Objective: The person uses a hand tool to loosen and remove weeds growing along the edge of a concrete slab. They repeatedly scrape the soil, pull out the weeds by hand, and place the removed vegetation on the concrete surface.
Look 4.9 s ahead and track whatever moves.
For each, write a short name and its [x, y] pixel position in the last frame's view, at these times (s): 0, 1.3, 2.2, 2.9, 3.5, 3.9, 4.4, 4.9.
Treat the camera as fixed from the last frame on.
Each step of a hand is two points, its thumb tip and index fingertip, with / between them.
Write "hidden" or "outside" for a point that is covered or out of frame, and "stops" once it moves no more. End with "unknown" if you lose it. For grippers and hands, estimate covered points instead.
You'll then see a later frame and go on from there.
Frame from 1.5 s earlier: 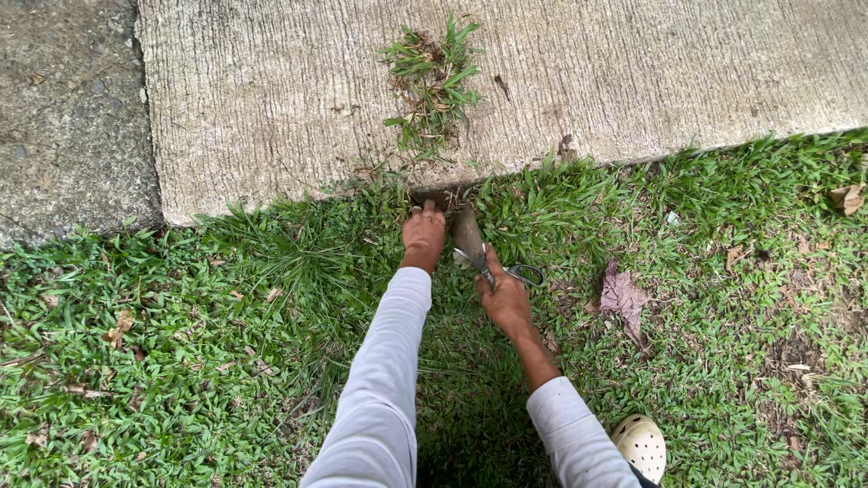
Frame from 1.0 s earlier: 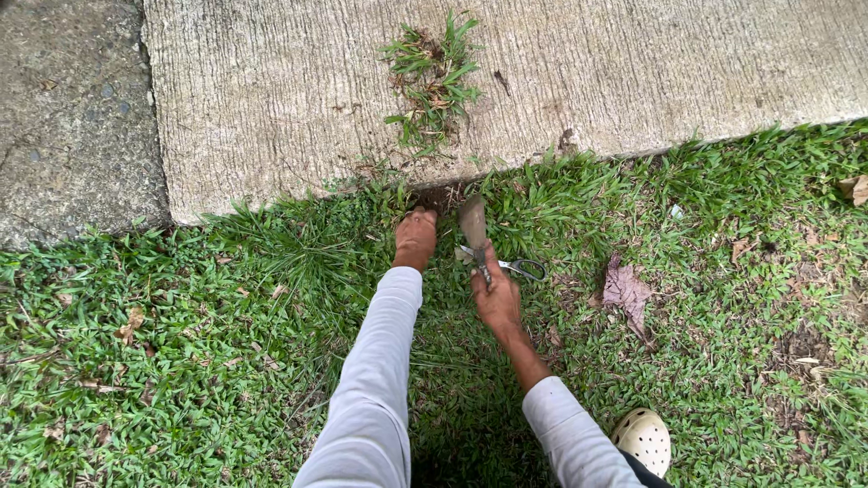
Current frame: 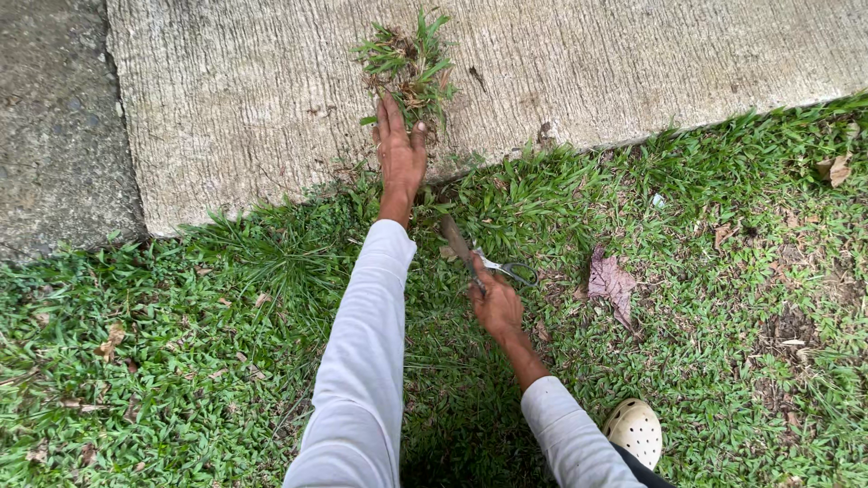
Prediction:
metal hand scraper: [458, 244] [471, 243] [467, 233] [471, 222] [457, 227] [449, 214] [465, 229] [454, 229]
leafy weed clump with dark root ball: hidden hidden hidden hidden [426, 206] [409, 208] [388, 51] [347, 51]
left hand: [419, 128]/[395, 97] [438, 218]/[420, 206] [448, 212]/[418, 203] [428, 210]/[421, 204] [438, 210]/[432, 205] [412, 211]/[405, 204] [420, 120]/[389, 105] [416, 232]/[416, 210]
right hand: [471, 287]/[475, 253] [478, 269]/[483, 243] [472, 265]/[483, 241] [477, 263]/[487, 233] [447, 256]/[465, 227] [459, 256]/[465, 218] [463, 268]/[478, 237] [456, 267]/[473, 237]

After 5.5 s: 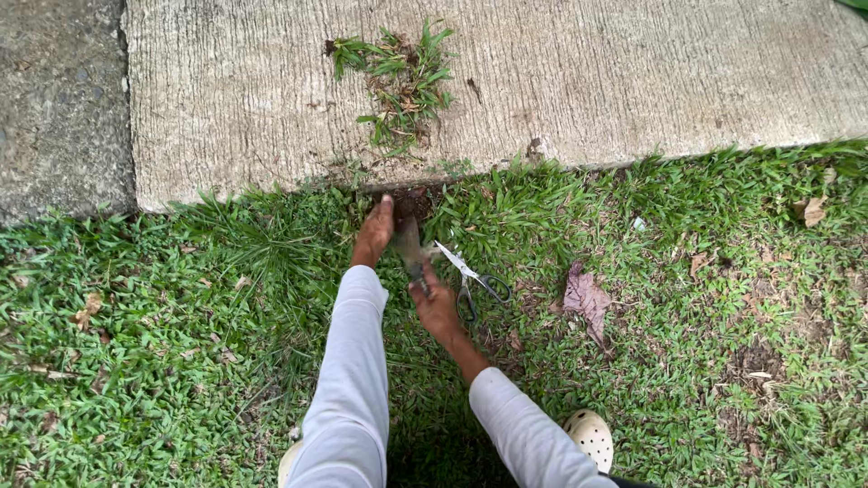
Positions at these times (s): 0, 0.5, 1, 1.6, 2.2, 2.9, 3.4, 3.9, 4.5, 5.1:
metal hand scraper: [410, 248] [441, 237] [424, 232] [437, 231] [436, 234] [422, 228] [428, 238] [422, 228] stops
left hand: [389, 196]/[384, 204] [394, 244]/[402, 236] [397, 255]/[406, 239] [399, 219]/[392, 212] [403, 228]/[402, 219] [409, 221]/[397, 220] [402, 220]/[398, 229] [399, 227]/[397, 222] [400, 222]/[396, 221] [395, 210]/[390, 209]
right hand: [413, 287]/[427, 254] [439, 277]/[454, 248] [430, 274]/[436, 240] [445, 268]/[453, 239] [436, 271]/[453, 251] [423, 268]/[432, 236] [427, 273]/[441, 250] [427, 268]/[435, 240] [424, 267]/[435, 242] [424, 258]/[438, 234]

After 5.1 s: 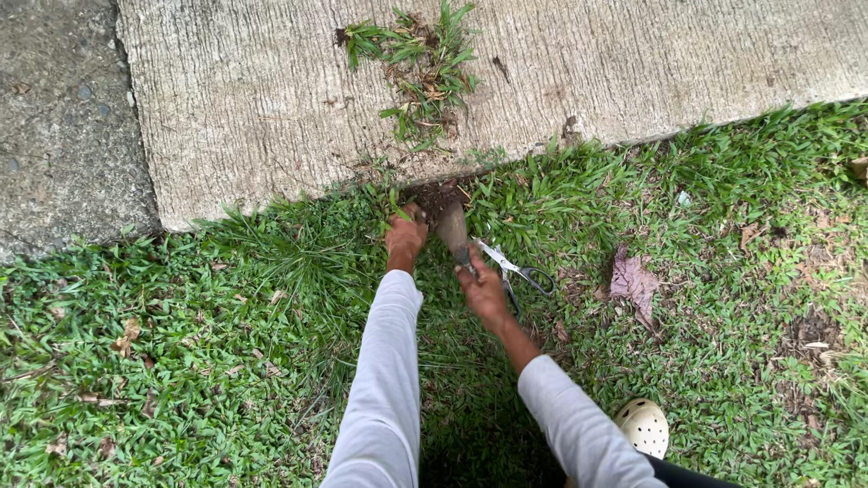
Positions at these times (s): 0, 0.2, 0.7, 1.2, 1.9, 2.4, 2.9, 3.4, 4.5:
metal hand scraper: [454, 233] [452, 241] [456, 228] [443, 254] [437, 269] [428, 262] [448, 241] [457, 250] [452, 256]
grass tuft with straggly brown roots: [412, 216] [412, 216] [416, 215] [407, 221] [398, 222] [388, 213] [422, 142] [466, 124] [466, 124]
left hand: [422, 213]/[415, 212] [424, 217]/[417, 212] [414, 212]/[408, 208] [403, 216]/[400, 214] [394, 219]/[389, 218] [380, 212]/[380, 211] [413, 154]/[405, 148] [467, 163]/[456, 154] [423, 248]/[435, 227]
right hand: [456, 265]/[469, 239] [456, 279]/[466, 256] [470, 266]/[474, 239] [449, 281]/[451, 258] [441, 295]/[449, 275] [437, 290]/[437, 256] [463, 278]/[459, 255] [463, 271]/[459, 240] [459, 292]/[463, 264]

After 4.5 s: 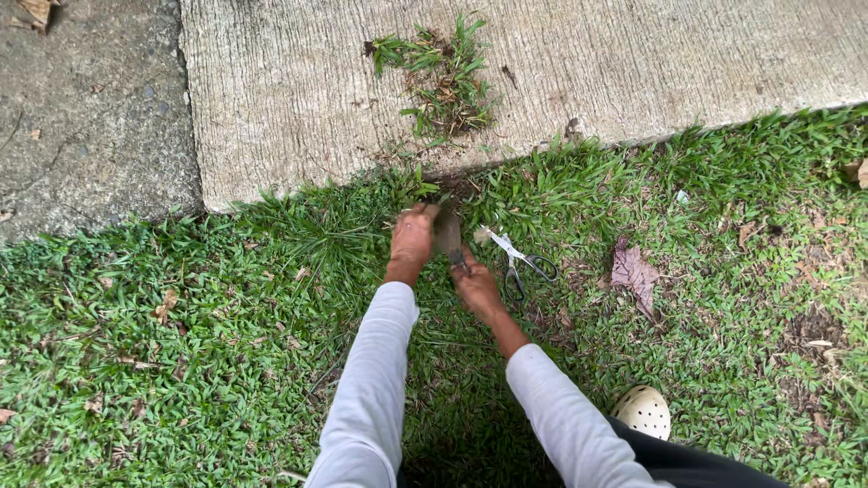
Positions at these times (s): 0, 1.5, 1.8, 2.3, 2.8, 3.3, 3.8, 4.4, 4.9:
small green grass tuft: hidden hidden hidden hidden hidden hidden hidden [390, 235] [397, 217]
left hand: [423, 229]/[435, 210] [430, 215]/[425, 220] [434, 231]/[428, 219] [430, 216]/[428, 217] [396, 207]/[394, 200] [418, 238]/[423, 210] [418, 227]/[403, 223] [415, 221]/[407, 218] [420, 222]/[421, 216]
right hand: [455, 270]/[460, 246] [458, 271]/[475, 247] [455, 268]/[471, 242] [445, 254]/[462, 231] [449, 268]/[460, 239] [458, 274]/[472, 247] [447, 277]/[458, 253] [439, 278]/[454, 258] [434, 277]/[449, 256]

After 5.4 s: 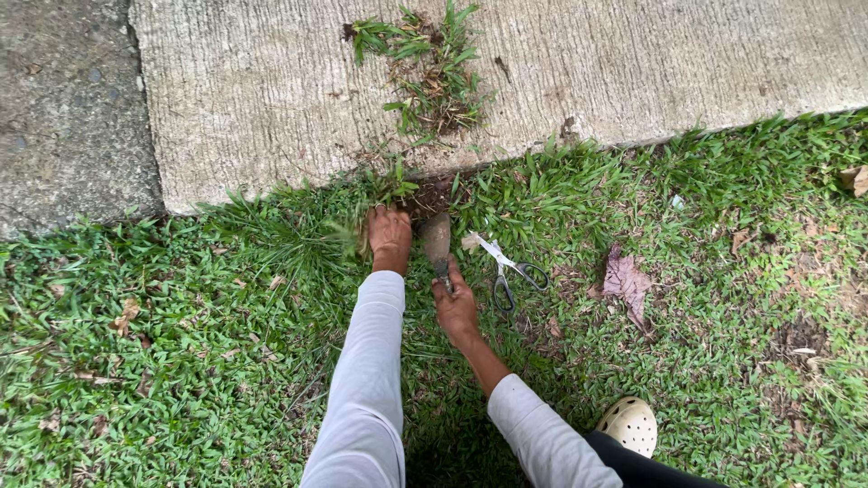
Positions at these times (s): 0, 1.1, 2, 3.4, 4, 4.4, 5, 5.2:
metal hand scraper: [437, 244] [447, 243] [432, 250] [481, 240] [485, 241] [475, 251] stops
small green grass tuft: [353, 236] [414, 214] hidden hidden hidden hidden hidden hidden
left hand: [398, 235]/[398, 218] [409, 236]/[411, 218] [410, 237]/[394, 236] [460, 204]/[458, 192] [452, 238]/[448, 222] [442, 222]/[439, 220] stops
right hand: [434, 286]/[452, 258] [452, 277]/[460, 250] [431, 280]/[441, 249] [492, 265]/[494, 242] [494, 278]/[504, 251] [481, 282]/[487, 264] [471, 285]/[479, 264] [463, 279]/[465, 271]

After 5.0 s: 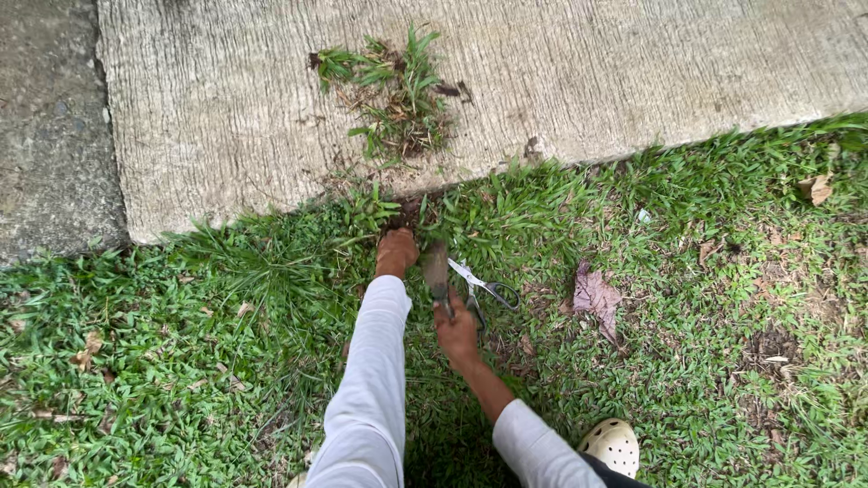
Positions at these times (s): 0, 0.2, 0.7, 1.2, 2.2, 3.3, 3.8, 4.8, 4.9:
metal hand scraper: [437, 271] [434, 269] [433, 249] [443, 258] [437, 268] [428, 240] [437, 282] [427, 270] [427, 263]
left hand: [408, 241]/[403, 234] [410, 241]/[405, 236] [406, 243]/[388, 235] [402, 238]/[405, 213] [425, 252]/[414, 234] [399, 231]/[395, 226] [416, 255]/[404, 238] [399, 243]/[394, 238] [399, 243]/[392, 237]
right hand: [434, 300]/[443, 279] [427, 295]/[430, 286] [443, 281]/[450, 261] [450, 296]/[458, 265] [433, 302]/[451, 284] [442, 276]/[446, 245] [443, 318]/[451, 296] [428, 300]/[439, 274] [425, 299]/[438, 274]

